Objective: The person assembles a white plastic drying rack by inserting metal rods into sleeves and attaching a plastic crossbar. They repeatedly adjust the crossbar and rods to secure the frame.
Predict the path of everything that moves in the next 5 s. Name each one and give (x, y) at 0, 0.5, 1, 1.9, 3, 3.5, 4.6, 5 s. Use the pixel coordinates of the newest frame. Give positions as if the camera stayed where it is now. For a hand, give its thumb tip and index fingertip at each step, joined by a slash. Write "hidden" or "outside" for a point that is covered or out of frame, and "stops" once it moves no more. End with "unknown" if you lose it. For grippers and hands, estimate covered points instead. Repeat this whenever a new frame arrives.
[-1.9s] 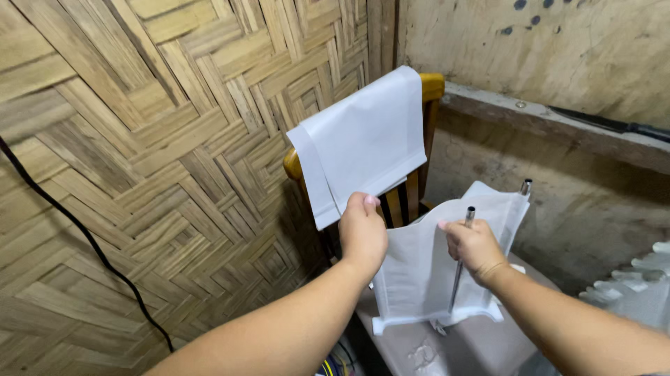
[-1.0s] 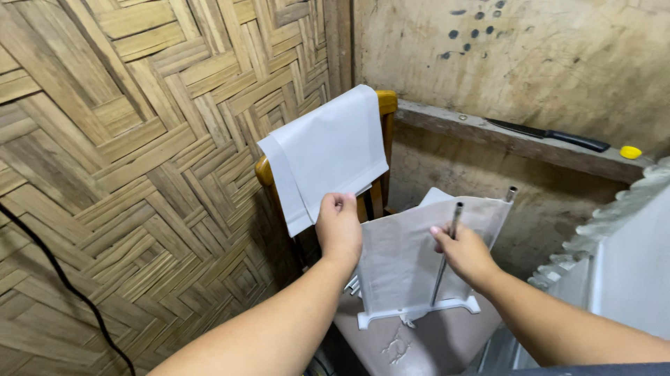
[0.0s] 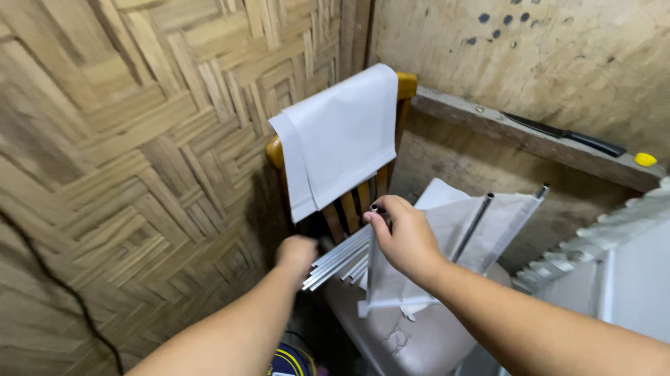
white fabric rack panel: (444, 245) (437, 208) (442, 217) (502, 266) (463, 274) (453, 279) (469, 277) (471, 268)
metal rod: hidden (337, 225) (348, 228) hidden outside (532, 329) (476, 288) (471, 274)
left hand: (314, 243)/(317, 249) (303, 260)/(299, 260) (314, 259)/(309, 262) (425, 187)/(414, 184) (398, 220)/(393, 216) (393, 221)/(388, 221) (415, 210)/(411, 204) (434, 212)/(423, 201)
right hand: (368, 213)/(375, 209) (373, 175)/(383, 172) (378, 185)/(387, 180) (394, 258)/(391, 220) (448, 280)/(457, 273) (448, 269)/(453, 265) (418, 254)/(423, 251) (419, 251)/(422, 252)

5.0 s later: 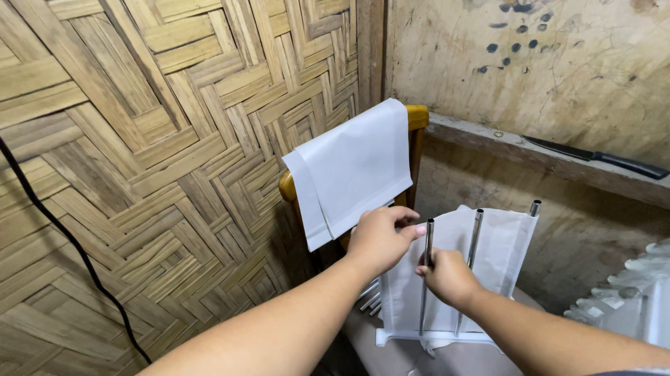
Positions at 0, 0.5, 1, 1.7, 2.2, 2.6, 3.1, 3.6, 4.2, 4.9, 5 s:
white fabric rack panel: (455, 280) (450, 274) (459, 276) (455, 267) (495, 256) (458, 273) (364, 235) (327, 235) (329, 204) (329, 221) (327, 225)
metal rod: (426, 277) (423, 278) (429, 275) (318, 231) stops
white plastic crossbar: hidden hidden hidden hidden (399, 298) (399, 298) (399, 298) (399, 298) (399, 298) (394, 251) (395, 250)
left hand: (422, 230)/(414, 221) (425, 237)/(417, 228) (437, 232)/(425, 226) (395, 232)/(385, 230) (431, 223)/(418, 223) (372, 208)/(359, 206) (278, 197)/(268, 201) (253, 213)/(245, 216) (256, 199)/(251, 203) (255, 206)/(250, 210) (254, 208)/(249, 211)
right hand: (418, 266)/(422, 268) (417, 270)/(420, 273) (424, 247)/(425, 246) (436, 278)/(449, 284) (479, 265)/(485, 266) (424, 320)/(429, 316) (447, 368)/(451, 360) (419, 331)/(423, 315) (402, 325)/(396, 321) (387, 318)/(392, 305) (390, 313)/(397, 302)

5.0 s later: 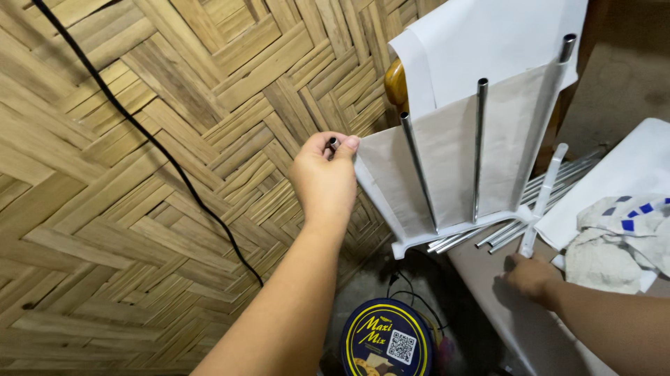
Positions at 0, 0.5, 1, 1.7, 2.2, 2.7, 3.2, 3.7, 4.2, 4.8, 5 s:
white fabric rack panel: (452, 162) (441, 148) (442, 159) (520, 212) outside (669, 372) (666, 347) outside outside outside outside
metal rod: (478, 151) (478, 151) (478, 151) (478, 151) (478, 151) (478, 151) (478, 151) (478, 151) (643, 350) (657, 371) (648, 373)
white plastic crossbar: (543, 201) (539, 202) (554, 196) outside hidden hidden hidden hidden hidden hidden hidden
left hand: (353, 139)/(346, 143) (342, 132)/(337, 137) (339, 134)/(334, 139) (403, 154)/(390, 153) (537, 225)/(519, 219) (577, 211)/(559, 205) (564, 200)/(553, 190) outside/(630, 202) outside outside outside
right hand: (501, 273)/(509, 261) (505, 264)/(520, 239) (504, 253)/(513, 245) outside outside outside outside outside outside outside outside

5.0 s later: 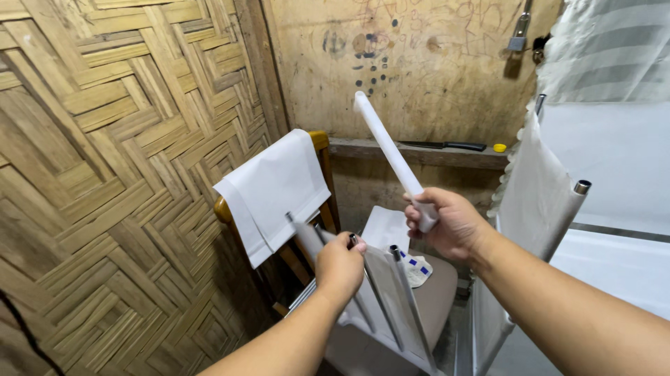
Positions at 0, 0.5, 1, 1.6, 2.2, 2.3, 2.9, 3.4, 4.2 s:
white fabric rack panel: (372, 298) (361, 294) (347, 306) (367, 282) (363, 281) (363, 280) (368, 281) (371, 281) (376, 283)
metal rod: (378, 296) (355, 262) (329, 286) (377, 274) stops
white plastic crossbar: (394, 157) (375, 153) (364, 162) (385, 169) (391, 148) (368, 166) (351, 204) (352, 212) (351, 216)
left hand: (364, 244)/(360, 244) (359, 243)/(365, 244) (330, 260)/(338, 261) (358, 232)/(361, 215) (371, 228)/(377, 213) (373, 227)/(376, 212) (348, 193)/(354, 203) (348, 202)/(350, 211) (351, 206)/(356, 216)
right hand: (415, 193)/(410, 200) (400, 210)/(396, 199) (405, 213)/(402, 203) (409, 224)/(412, 215) (418, 201)/(426, 199) (413, 208)/(414, 203) (411, 226)/(408, 207) (414, 225)/(409, 220) (420, 206)/(411, 218)

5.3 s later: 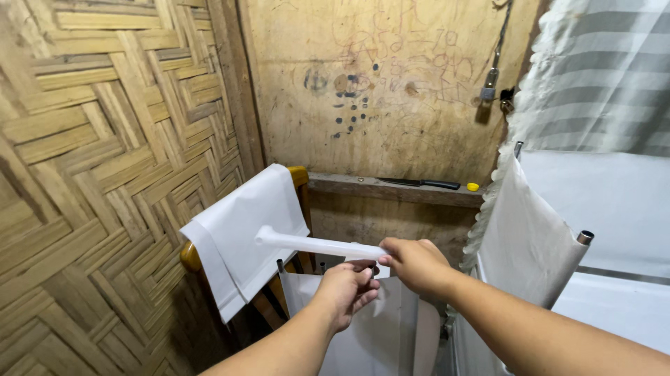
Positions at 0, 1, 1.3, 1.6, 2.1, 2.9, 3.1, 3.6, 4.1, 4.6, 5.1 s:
white fabric rack panel: (372, 329) (368, 334) (373, 335) (369, 335) (367, 332) (358, 330) (358, 330) (357, 325) (351, 325) stops
metal rod: (327, 303) hidden hidden hidden (328, 321) stops
white plastic crossbar: (330, 247) (332, 265) (334, 265) (334, 266) (339, 264) (334, 258) stops
left hand: (368, 270)/(374, 265) (368, 272)/(371, 271) (367, 273)/(369, 270) (369, 275)/(369, 274) (331, 274)/(328, 272) (324, 267)/(333, 268) (323, 266)/(334, 268) (288, 265)/(286, 266) (283, 257)/(291, 256) (279, 258)/(285, 255) (281, 263)/(283, 256)
right hand: (379, 257)/(382, 252) (380, 267)/(379, 257) (384, 271)/(381, 262) (386, 268)/(378, 260) (376, 267)/(386, 265) (376, 262)/(390, 264) (374, 265)/(389, 265) (377, 259)/(394, 261) (376, 260)/(391, 264) (377, 258)/(391, 260) (378, 261)/(385, 258)

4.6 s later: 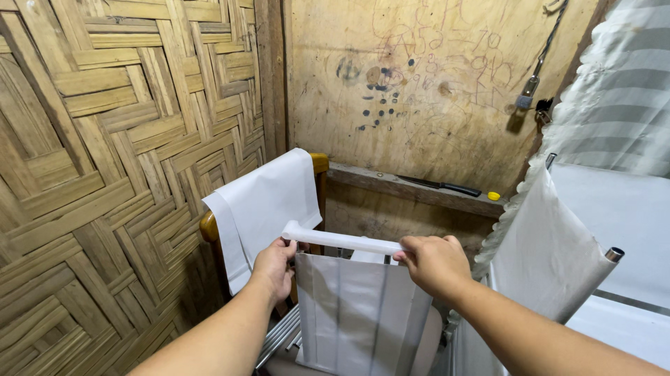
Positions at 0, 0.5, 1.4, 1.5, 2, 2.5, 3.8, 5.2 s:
white fabric rack panel: (358, 316) (358, 316) (357, 317) (357, 316) (357, 324) (360, 321) (364, 324) (346, 323)
white plastic crossbar: (353, 242) (353, 244) (357, 248) (360, 248) (359, 253) (365, 252) (348, 255) (366, 259)
left hand: (295, 242)/(301, 239) (296, 247)/(298, 240) (285, 228)/(289, 241) (284, 229)/(295, 247) (289, 228)/(288, 222) (316, 233)/(320, 220) (403, 258)/(396, 262) (374, 255)/(375, 260)
right hand: (394, 253)/(408, 258) (395, 256)/(402, 254) (418, 226)/(419, 229) (432, 227)/(425, 242) (424, 235)/(423, 254) (424, 234)/(427, 254) (420, 275)/(422, 273) (378, 270)/(371, 272)

